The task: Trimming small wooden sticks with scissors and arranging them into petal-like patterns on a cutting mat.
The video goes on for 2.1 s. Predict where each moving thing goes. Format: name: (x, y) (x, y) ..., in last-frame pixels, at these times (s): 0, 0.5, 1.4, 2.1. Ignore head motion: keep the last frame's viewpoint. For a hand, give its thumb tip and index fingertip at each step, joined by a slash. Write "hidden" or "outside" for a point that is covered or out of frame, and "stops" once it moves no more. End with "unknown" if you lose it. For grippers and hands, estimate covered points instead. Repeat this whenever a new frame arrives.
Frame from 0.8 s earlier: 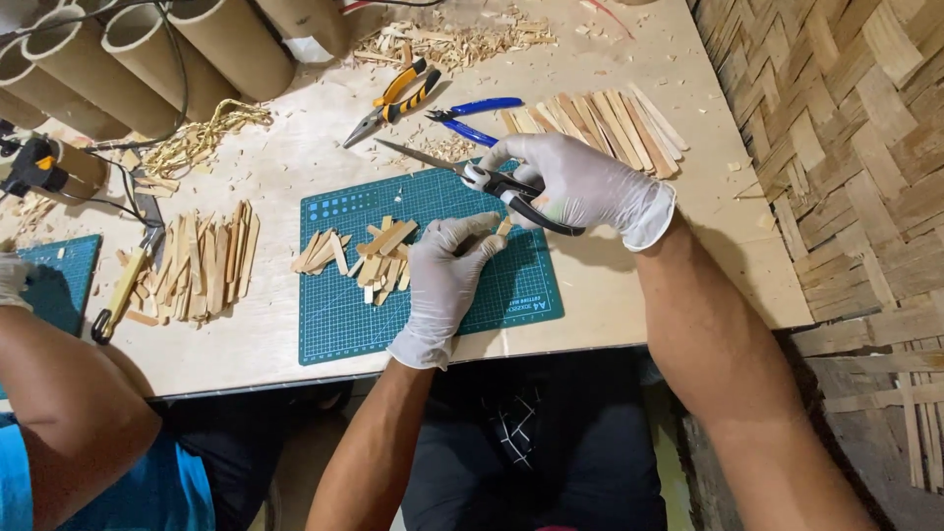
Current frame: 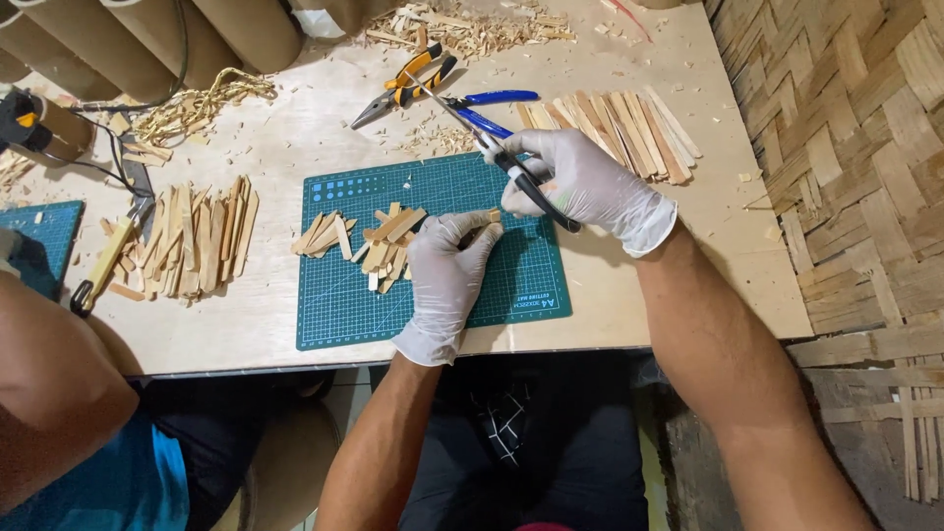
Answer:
black-handled scissors: (501, 156) (452, 189) (477, 169) (484, 150)
small flat wooden stick: (488, 220) (450, 215) (455, 205) (442, 205)
left hand: (505, 226)/(492, 220) (474, 205)/(465, 198) (467, 205)/(454, 192) (435, 202)/(436, 184)
right hand: (498, 209)/(484, 161) (455, 217)/(440, 156) (466, 229)/(463, 162) (470, 209)/(471, 163)

